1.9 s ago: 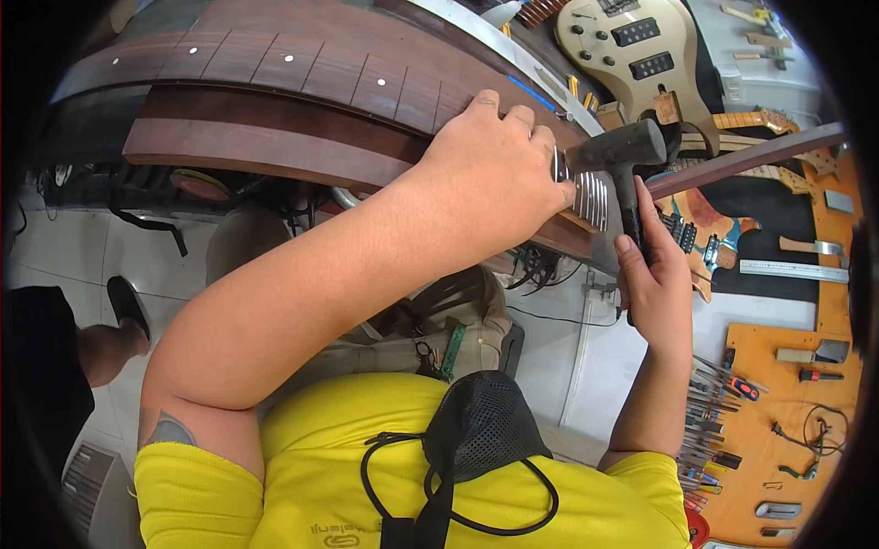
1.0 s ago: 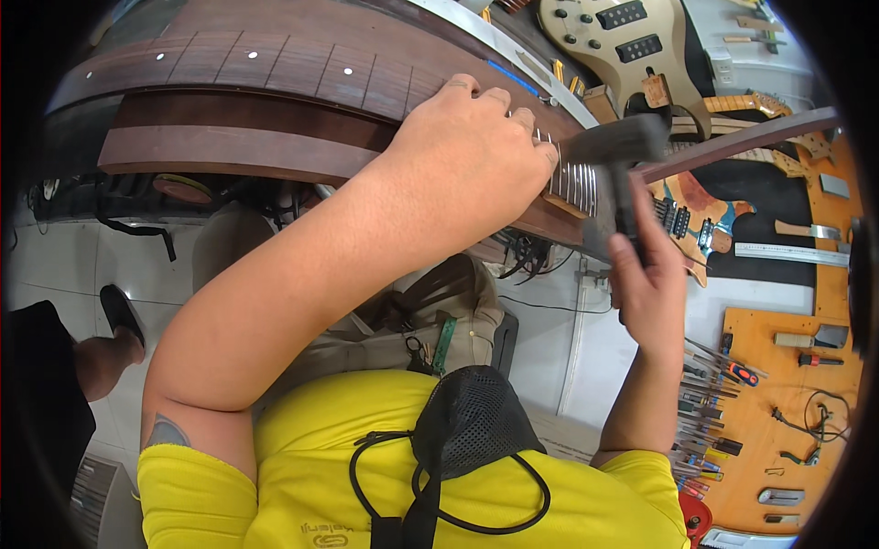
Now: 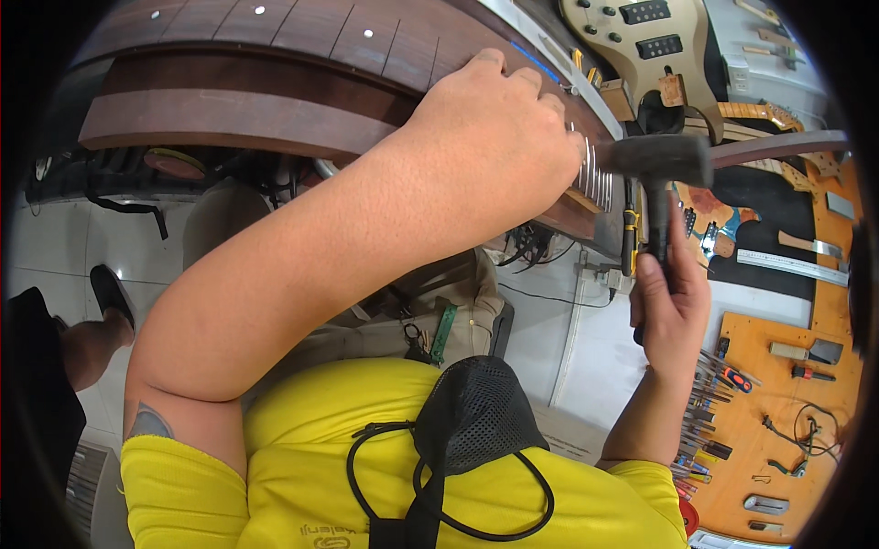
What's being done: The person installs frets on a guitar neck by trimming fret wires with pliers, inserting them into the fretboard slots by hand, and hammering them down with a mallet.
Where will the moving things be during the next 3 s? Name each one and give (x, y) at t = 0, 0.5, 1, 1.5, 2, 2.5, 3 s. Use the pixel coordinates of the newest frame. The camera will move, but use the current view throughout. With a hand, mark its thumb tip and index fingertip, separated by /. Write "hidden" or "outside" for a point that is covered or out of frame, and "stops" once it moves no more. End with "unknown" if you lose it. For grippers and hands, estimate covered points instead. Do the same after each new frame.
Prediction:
black mallet: (655, 188) (638, 195) (633, 182) (627, 152) (662, 140) hidden hidden
left hand: (529, 150)/(540, 132) (540, 150)/(539, 136) (537, 149)/(538, 134) (510, 149)/(539, 126) (515, 158)/(525, 136) (545, 179)/(551, 141) (544, 187)/(568, 162)
right hand: (640, 255)/(663, 200) (631, 262)/(656, 200) (622, 251)/(643, 188) (625, 218)/(640, 160) (644, 209)/(661, 154) unknown

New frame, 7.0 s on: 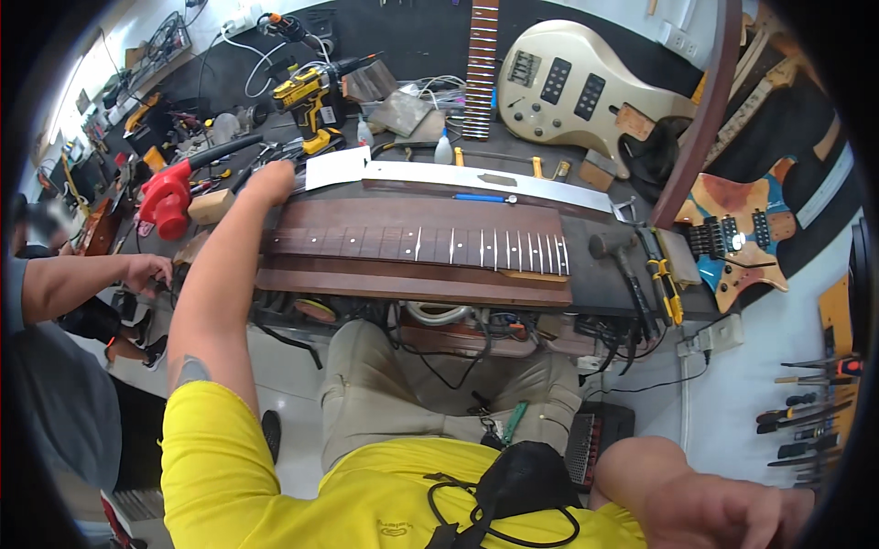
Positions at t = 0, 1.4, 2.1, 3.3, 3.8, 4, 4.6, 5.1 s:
yellow and black cutting pliers: (661, 274) (681, 309) (503, 382) (488, 387) (480, 387) (464, 395) (471, 382) (477, 371)
silver fret wire: hidden hidden (447, 344) (441, 352) (425, 368) (427, 368) (445, 343) (408, 326)
left hand: (288, 173)/(289, 171) (424, 343)/(439, 345) (424, 365)/(443, 338) (410, 370)/(429, 346) (384, 378)/(475, 320) (386, 398)/(475, 335) (377, 388)/(430, 296) (396, 341)/(406, 316)

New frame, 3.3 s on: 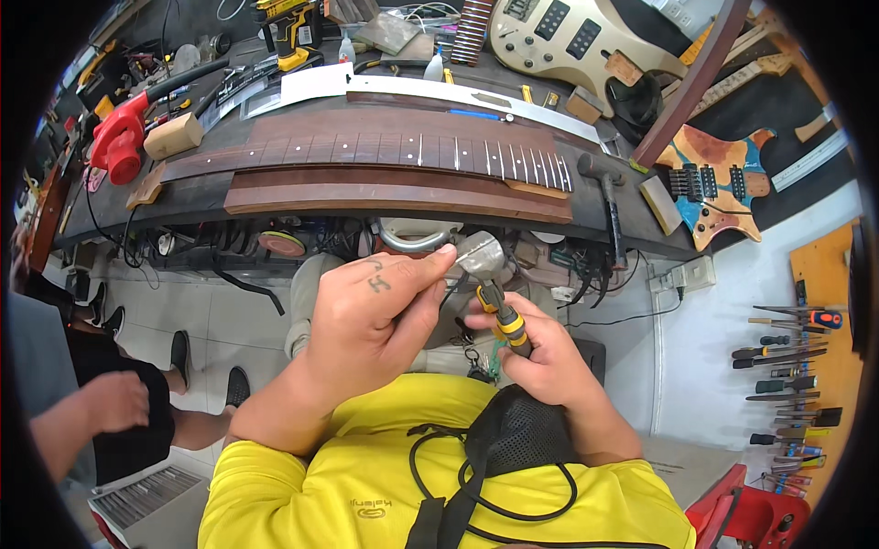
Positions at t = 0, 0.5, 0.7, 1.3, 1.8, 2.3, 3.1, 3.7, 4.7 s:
yellow and black cutting pliers: (497, 302) (489, 303) (485, 306) (485, 295) (489, 283) (483, 286) (477, 296) (474, 289) (475, 297)
silver fret wire: (468, 253) (436, 280) (439, 280) (448, 255) (431, 223) (454, 238) (426, 271) (428, 245) (428, 261)
left hand: (430, 278)/(458, 245) (421, 278)/(498, 221) (422, 305)/(499, 236) (413, 292)/(456, 189) (416, 242)/(430, 211) (413, 270)/(434, 235) (401, 309)/(495, 247) (404, 269)/(462, 214) (404, 240)/(458, 192)
right hand: (508, 352)/(478, 325) (500, 359)/(497, 354) (492, 359)/(495, 359) (492, 362)/(494, 358) (502, 351)/(456, 324) (507, 348)/(465, 302) (484, 354)/(470, 354) (487, 347)/(464, 340) (495, 347)/(467, 339)

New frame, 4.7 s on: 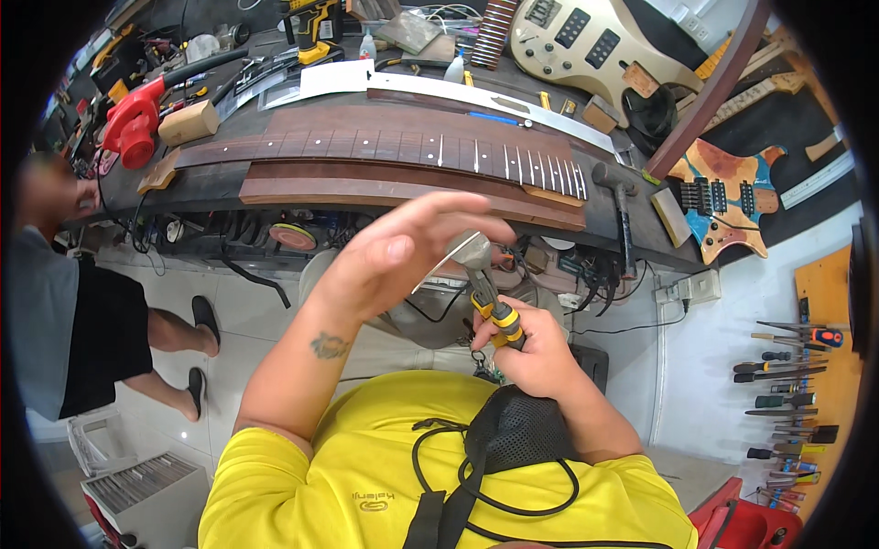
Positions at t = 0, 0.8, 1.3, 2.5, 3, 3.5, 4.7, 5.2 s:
yellow and black cutting pliers: (489, 299) (485, 311) (483, 303) (653, 228) (656, 241) stops
silver fret wire: (442, 262) (457, 274) (449, 266) (456, 274) (485, 278) (505, 164) (490, 164) (506, 166)
left hand: (427, 240)/(478, 196) (430, 309)/(507, 250) (433, 302)/(503, 237) (451, 255)/(467, 250) (482, 265)/(487, 258) (463, 274)/(474, 275) (448, 168)/(466, 142) (460, 184)/(497, 163)
right hand: (504, 350)/(477, 341) (495, 363)/(475, 360) (499, 361)/(460, 323) (648, 237)/(664, 226) (491, 311)/(487, 236) (505, 185)/(503, 142) (508, 186)/(501, 142) (526, 172)/(527, 122)

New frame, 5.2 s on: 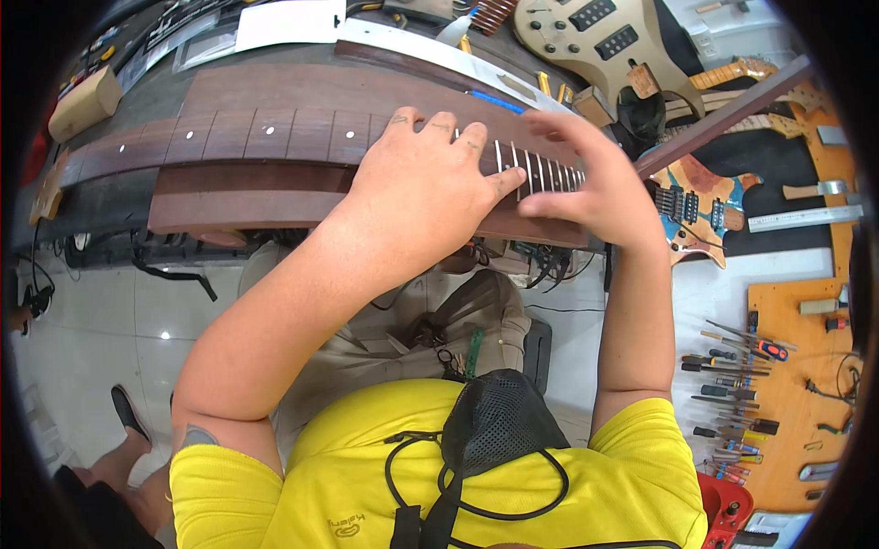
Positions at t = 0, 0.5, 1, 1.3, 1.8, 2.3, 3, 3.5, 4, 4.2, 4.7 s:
black mallet: hidden (612, 203) (617, 149) (595, 152) (622, 143) (597, 153) (635, 158) (607, 174) (600, 186) (632, 177) (629, 188)
left hand: (460, 190)/(509, 168) (455, 188)/(508, 166) (476, 188)/(505, 169) (481, 190)/(510, 172) (482, 191)/(508, 172) (475, 187)/(493, 161) (465, 183)/(481, 151) stops
right hand: (539, 183)/(545, 118) (612, 227)/(620, 222) (612, 214)/(620, 148) (600, 210)/(599, 146) (604, 207)/(610, 142) (599, 212)/(602, 147) (613, 231)/(620, 165) (608, 235)/(618, 165) (608, 246)/(614, 178) (607, 250)/(617, 184) (603, 265)/(612, 200)

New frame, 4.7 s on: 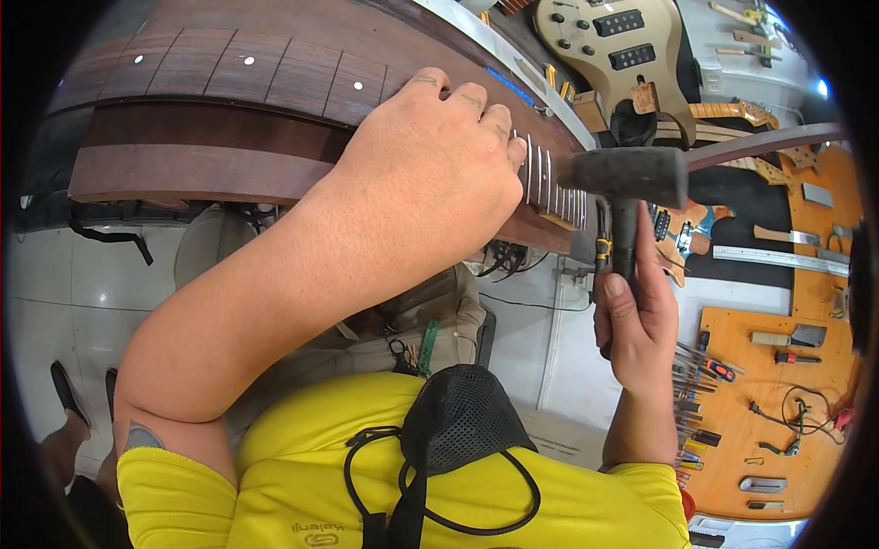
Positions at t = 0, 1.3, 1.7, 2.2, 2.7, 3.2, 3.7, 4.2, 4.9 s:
black mallet: (624, 203) (602, 176) (601, 165) (626, 155) (628, 158) (631, 175) (620, 190) (642, 235) (723, 341)
left hand: (467, 169)/(492, 138) (470, 171)/(496, 139) (469, 173)/(493, 140) (469, 174)/(493, 142) (470, 173)/(494, 141) (469, 171)/(495, 140) (469, 170)/(493, 141) (463, 162)/(506, 131) (416, 136)/(442, 95)
right hand: (595, 280)/(613, 215) (607, 248)/(621, 179) (609, 231)/(619, 168) (616, 225)/(626, 159) (615, 230)/(627, 165) (611, 253)/(627, 184) (604, 267)/(613, 201) (620, 260)/(637, 231) (701, 512)/(705, 510)

